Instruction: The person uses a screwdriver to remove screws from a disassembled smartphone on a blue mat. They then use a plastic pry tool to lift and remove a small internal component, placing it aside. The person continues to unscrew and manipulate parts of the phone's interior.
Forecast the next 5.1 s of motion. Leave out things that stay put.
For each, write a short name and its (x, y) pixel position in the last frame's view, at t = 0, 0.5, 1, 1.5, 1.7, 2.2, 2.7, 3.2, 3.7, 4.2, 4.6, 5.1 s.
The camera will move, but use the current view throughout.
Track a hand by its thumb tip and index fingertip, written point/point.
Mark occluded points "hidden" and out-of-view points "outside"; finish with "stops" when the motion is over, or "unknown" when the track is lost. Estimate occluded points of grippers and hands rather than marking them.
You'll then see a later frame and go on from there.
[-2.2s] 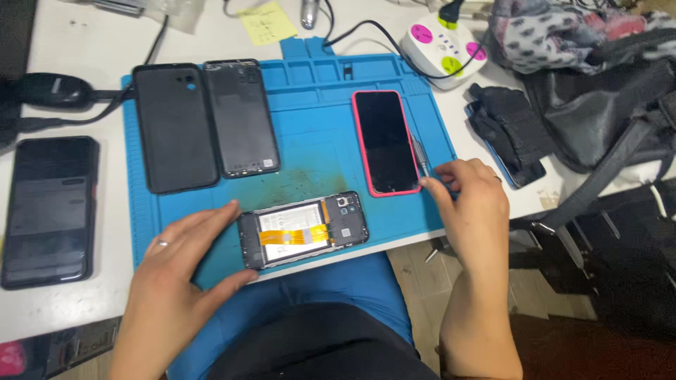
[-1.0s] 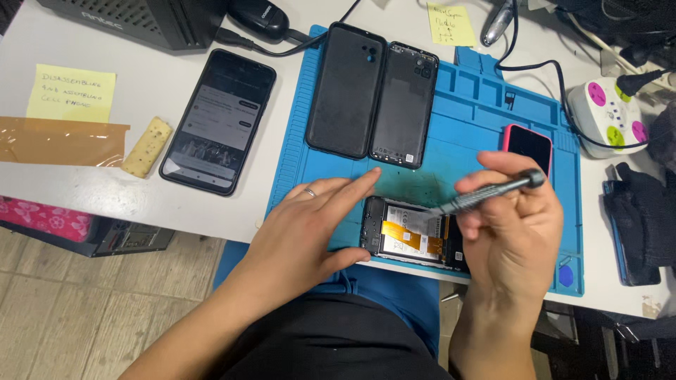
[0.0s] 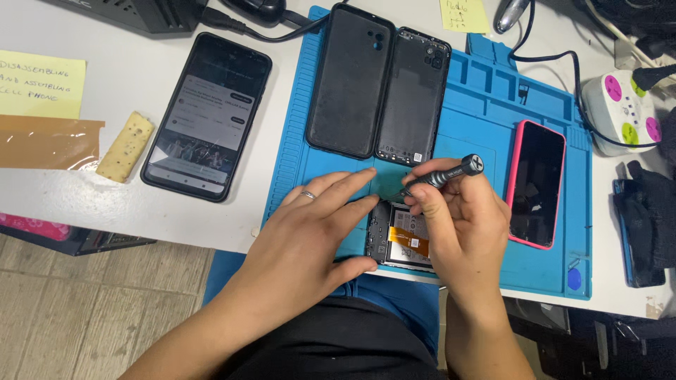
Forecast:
gray precision screwdriver: (437, 177) (414, 173) (490, 178) (460, 170) (449, 170) (443, 171) (436, 177) (434, 170) (429, 170) (432, 173) (435, 171) (443, 176)
left hand: (371, 270)/(373, 204) (372, 269)/(376, 201) (375, 269)/(376, 203) (376, 275)/(402, 256) (375, 271)/(404, 252) (382, 263)/(398, 252) (380, 261)/(402, 249) (379, 263)/(402, 250) (380, 262)/(402, 249) (382, 261)/(402, 249) stops
right hand: (421, 182)/(420, 177) (420, 180)/(395, 160) (477, 182)/(478, 164) (462, 172)/(457, 157) (438, 177)/(438, 160) (427, 180)/(429, 167) (425, 189)/(413, 172) (423, 180)/(407, 169) (425, 178)/(402, 166) (435, 172)/(406, 168) (437, 170)/(418, 173) (405, 181)/(421, 181)

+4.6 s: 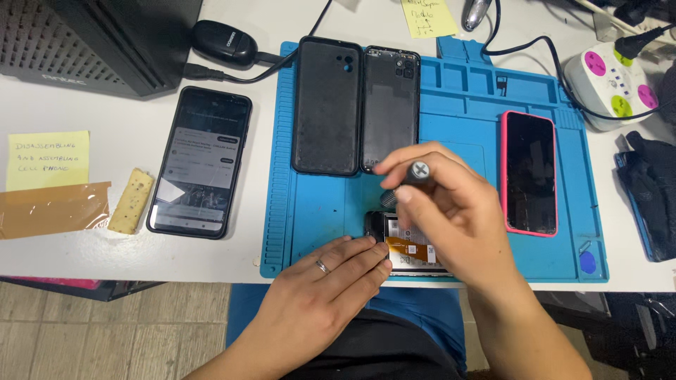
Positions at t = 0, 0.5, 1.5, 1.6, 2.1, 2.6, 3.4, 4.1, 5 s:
gray precision screwdriver: (405, 185) (414, 188) (481, 193) (500, 200) (514, 219) (517, 218) (517, 219) (513, 217) (439, 188)
left hand: (376, 277)/(391, 263) (375, 278)/(389, 264) (376, 273)/(386, 250) (367, 237)/(371, 225) (336, 213)/(356, 228) (360, 203)/(361, 216) (362, 206)/(364, 219) (319, 214)/(326, 221) (383, 279)/(389, 261)
right hand: (404, 184)/(390, 188) (380, 197)/(395, 195) (446, 202)/(451, 194) (471, 200)/(480, 193) (491, 216)/(502, 210) (493, 216)/(505, 210) (491, 215)/(505, 211) (490, 216)/(502, 209) (424, 202)/(424, 187)

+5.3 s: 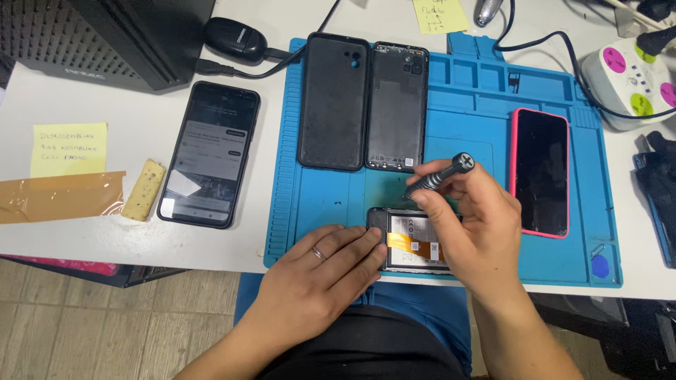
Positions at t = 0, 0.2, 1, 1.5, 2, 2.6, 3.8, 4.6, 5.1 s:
gray precision screwdriver: (435, 178) (435, 178) (414, 194) (414, 180) (419, 177) (512, 182) (527, 189) (428, 211) (425, 213)
left hand: (378, 273)/(386, 249) (380, 274)/(385, 248) (378, 269)/(384, 246) (381, 271)/(384, 248) (381, 244)/(383, 232) (373, 185)/(366, 203) (328, 205)/(335, 201) (384, 269)/(366, 242) (383, 269)/(365, 241)
right hand: (418, 188)/(417, 177) (417, 188)/(418, 177) (407, 200)/(386, 182) (414, 184)/(392, 178) (417, 185)/(402, 172) (498, 188)/(497, 170) (520, 192)/(520, 175) (418, 217)/(417, 204) (412, 219)/(413, 205)

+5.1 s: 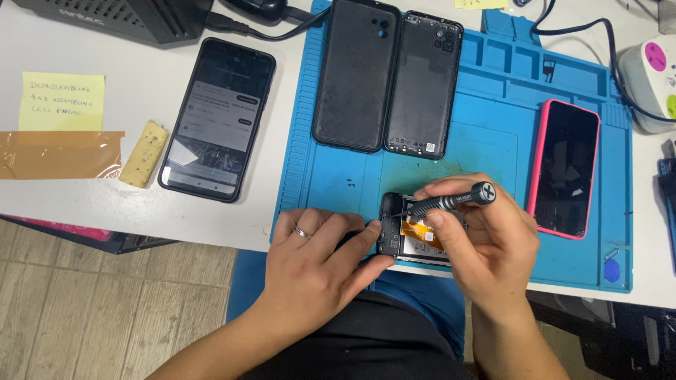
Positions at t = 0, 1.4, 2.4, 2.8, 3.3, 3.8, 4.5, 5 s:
gray precision screwdriver: (446, 203) (433, 200) (434, 191) (438, 192) (435, 185) (455, 218) (503, 195) (519, 208)
left hand: (394, 258)/(377, 227) (390, 258)/(383, 227) (390, 262)/(391, 249) (391, 263)/(394, 249) (391, 261)/(395, 248) (393, 263)/(397, 248) (376, 238)/(382, 228) (344, 204)/(345, 196)
right hand: (432, 208)/(433, 193) (424, 206)/(404, 180) (429, 198)/(412, 172) (428, 201)/(408, 189) (430, 199)/(421, 178) (406, 225)/(421, 215) (477, 202)/(480, 188) (501, 211)/(507, 198)

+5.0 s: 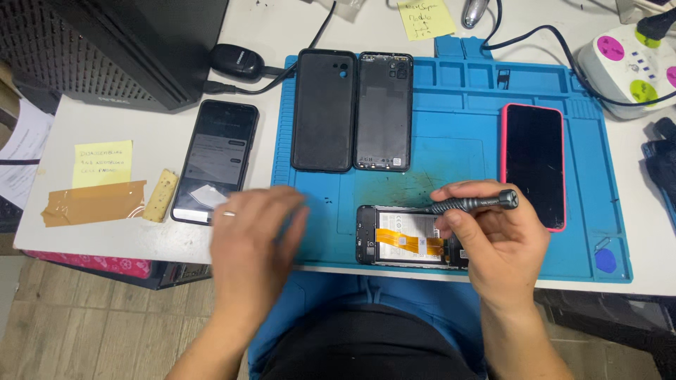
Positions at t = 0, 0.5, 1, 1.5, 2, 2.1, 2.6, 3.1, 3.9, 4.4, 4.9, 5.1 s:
gray precision screwdriver: (468, 204) (474, 203) (478, 205) (451, 208) (419, 215) (413, 215) (401, 280) (428, 213) (402, 212) (389, 201) (389, 201) (397, 203)
black smartphone with lit screen: (215, 160) (218, 156) (133, 140) (129, 143) stops
left hand: (315, 218)/(315, 210) (241, 165)/(158, 108) (119, 180)/(117, 108) (226, 196)/(220, 141) (363, 252)/(350, 218) (362, 251)/(349, 224) stops
right hand: (452, 209)/(458, 197) (452, 207)/(460, 194) (461, 207)/(468, 199) (431, 214)/(439, 196) (402, 219)/(411, 202) (396, 223)/(404, 208) (378, 272)/(382, 250) (419, 215)/(426, 205) (395, 216)/(395, 200) (380, 207)/(362, 196) (384, 204)/(374, 194) (374, 212)/(397, 187)

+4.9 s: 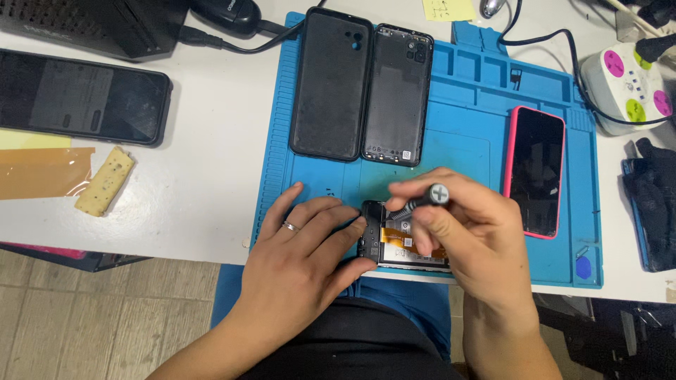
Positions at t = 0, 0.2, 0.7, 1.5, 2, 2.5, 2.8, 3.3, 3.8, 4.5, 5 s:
gray precision screwdriver: (416, 205) (430, 208) (417, 199) (422, 198) (439, 202) (437, 201) (460, 214) (457, 214) (477, 213) (480, 212) (468, 214)
left hand: (376, 259)/(363, 225) (377, 258)/(362, 224) (378, 260)/(363, 226) (380, 261)/(363, 229) (379, 261)/(364, 226) (379, 261)/(364, 227) (380, 261)/(364, 227) (380, 260)/(363, 225) (371, 232)/(371, 246) (325, 184)/(326, 184) (322, 204)/(321, 196)
right hand: (413, 208)/(398, 194) (404, 217)/(428, 191) (423, 205)/(409, 184) (422, 199)/(432, 181) (406, 215)/(424, 204) (405, 213)/(409, 203) (434, 221)/(437, 200) (439, 218)/(443, 204) (460, 215)/(465, 202) (466, 212)/(471, 199) (458, 215)/(459, 201)

